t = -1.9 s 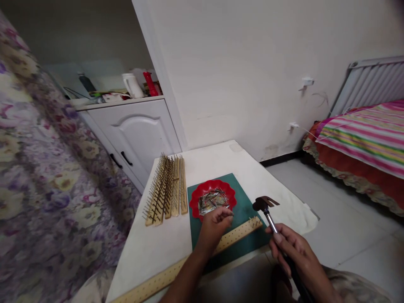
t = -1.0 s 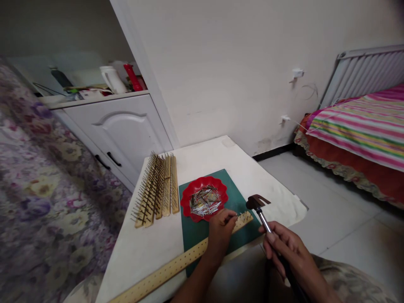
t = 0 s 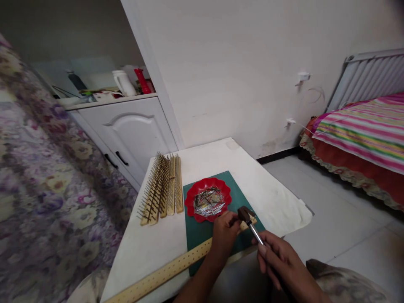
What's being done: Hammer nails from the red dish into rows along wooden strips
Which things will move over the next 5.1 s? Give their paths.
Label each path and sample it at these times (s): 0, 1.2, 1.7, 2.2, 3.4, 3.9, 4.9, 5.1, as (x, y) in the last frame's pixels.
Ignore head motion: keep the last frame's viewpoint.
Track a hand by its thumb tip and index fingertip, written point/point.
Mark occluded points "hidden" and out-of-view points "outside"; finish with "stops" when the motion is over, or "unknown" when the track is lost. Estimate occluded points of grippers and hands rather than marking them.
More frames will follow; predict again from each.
claw hammer: (258, 237) (259, 236) (260, 235) (266, 231) (266, 240) (264, 243) stops
metal nail: hidden hidden (217, 210) (236, 224) (243, 222) hidden hidden hidden
left hand: (239, 221)/(242, 225) (206, 202)/(208, 205) (217, 209)/(220, 208) (239, 228)/(237, 228) (242, 224)/(244, 230) stops
right hand: (257, 242)/(254, 249) (259, 241)/(256, 246) (259, 239)/(255, 244) (266, 234)/(261, 235) (266, 244)/(265, 255) (263, 248)/(263, 258) (263, 248)/(265, 260) (263, 249)/(265, 262)

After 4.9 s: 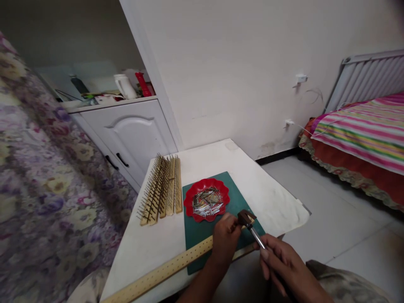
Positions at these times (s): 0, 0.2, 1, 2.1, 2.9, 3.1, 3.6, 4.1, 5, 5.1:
claw hammer: (259, 242) (258, 241) (271, 229) (260, 229) (278, 259) (273, 260) (269, 262) (266, 260) (245, 234) (245, 234)
long perforated wooden strip: (186, 258) (186, 259) (185, 258) (190, 252) (190, 252) (190, 252) (190, 252) (183, 255) (196, 245) (196, 246)
left hand: (238, 225)/(240, 231) (238, 226)/(240, 231) (225, 240)/(233, 231) (205, 211)/(206, 213) (237, 223)/(239, 226) (238, 216)/(240, 219) (239, 218)/(243, 220) (238, 219)/(242, 222) stops
right hand: (259, 245)/(261, 258) (259, 247)/(261, 259) (272, 234)/(266, 235) (262, 235)/(257, 238) (278, 269)/(273, 268) (274, 269)/(269, 269) (268, 273)/(265, 274) (265, 269)/(262, 270) (244, 237)/(244, 247) (244, 237)/(244, 248)

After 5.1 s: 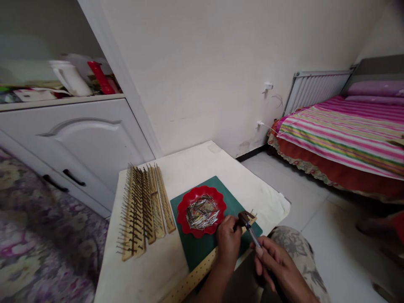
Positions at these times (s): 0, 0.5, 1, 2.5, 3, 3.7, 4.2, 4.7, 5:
claw hammer: (255, 241) (261, 245) (267, 252) (280, 244) (277, 247) (272, 251) (278, 260) (282, 256) (284, 257)
long perforated wooden strip: (205, 267) (204, 270) (212, 264) (192, 276) stops
metal nail: hidden hidden hidden hidden hidden (224, 235) (262, 281) (243, 247) (242, 239)
left hand: (236, 226)/(242, 228) (238, 226)/(243, 228) (212, 229)/(216, 230) (193, 250)/(197, 244) (193, 224)/(194, 225) (219, 242)/(223, 245) (267, 291)/(260, 282) (245, 252)/(245, 252) (242, 240)/(246, 243)
right hand: (256, 245)/(255, 254) (261, 251)/(258, 254) (269, 260)/(262, 262) (283, 255)/(274, 250) unknown

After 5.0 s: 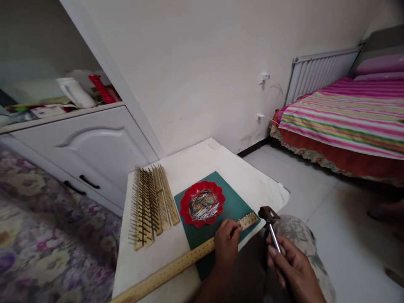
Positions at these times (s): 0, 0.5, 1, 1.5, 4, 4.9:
claw hammer: (275, 241) (274, 240) (259, 244) (258, 244) (260, 244) (271, 242)
left hand: (238, 229)/(242, 231) (239, 227)/(244, 230) (239, 227)/(243, 232) (239, 227)/(243, 233) (206, 211)/(210, 212) (233, 222)/(235, 225)
right hand: (268, 245)/(267, 242) (269, 246)/(267, 245) (259, 250)/(258, 261) (257, 249)/(258, 262) (259, 252)/(258, 257) (269, 249)/(266, 249)

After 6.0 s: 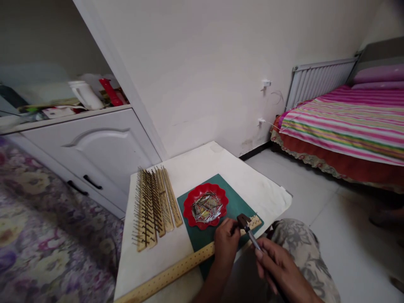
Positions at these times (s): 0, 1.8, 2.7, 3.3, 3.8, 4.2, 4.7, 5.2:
claw hammer: (256, 243) (261, 246) (265, 241) (269, 242) (274, 242) (275, 241) (264, 247) (261, 248)
metal nail: hidden hidden (254, 253) (253, 256) (238, 231) (240, 230) (242, 228) hidden
left hand: (237, 227)/(241, 232) (206, 216)/(208, 216) (245, 254)/(251, 257) (256, 258)/(254, 258) (237, 231)/(240, 234) stops
right hand: (255, 248)/(254, 257) (262, 256)/(258, 257) (260, 249)/(257, 243) (263, 251)/(261, 246) (269, 246)/(266, 244) (269, 245)/(267, 244) (265, 253)/(261, 257) (260, 254)/(260, 264)

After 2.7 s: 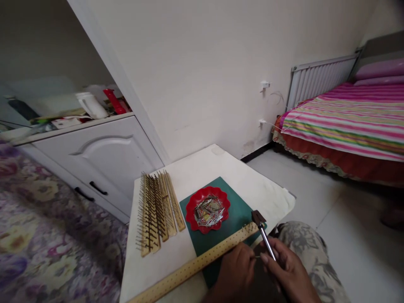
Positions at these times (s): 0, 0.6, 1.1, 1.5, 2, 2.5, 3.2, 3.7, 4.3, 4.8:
claw hammer: (268, 245) (272, 246) (276, 245) (277, 245) (267, 251) (264, 252) (267, 252) (268, 250) (270, 248) (272, 248)
metal nail: (257, 258) (256, 260) (241, 235) (242, 233) (244, 232) hidden hidden hidden hidden hidden
left hand: (248, 258)/(254, 262) (259, 263)/(258, 263) (240, 235)/(243, 238) (241, 235)/(245, 237) (242, 233)/(246, 238) (242, 233)/(246, 239) (226, 229)/(230, 231) (215, 220)/(214, 225) (217, 218)/(220, 219) (236, 228)/(238, 231)
right hand: (262, 253)/(260, 247) (265, 255)/(264, 250) (271, 250)/(269, 248) (272, 249)/(270, 248) (267, 257)/(264, 261) (262, 258)/(263, 269) (267, 260)/(265, 265) (268, 258)/(265, 262) (269, 255)/(268, 260) (272, 255)/(269, 257)

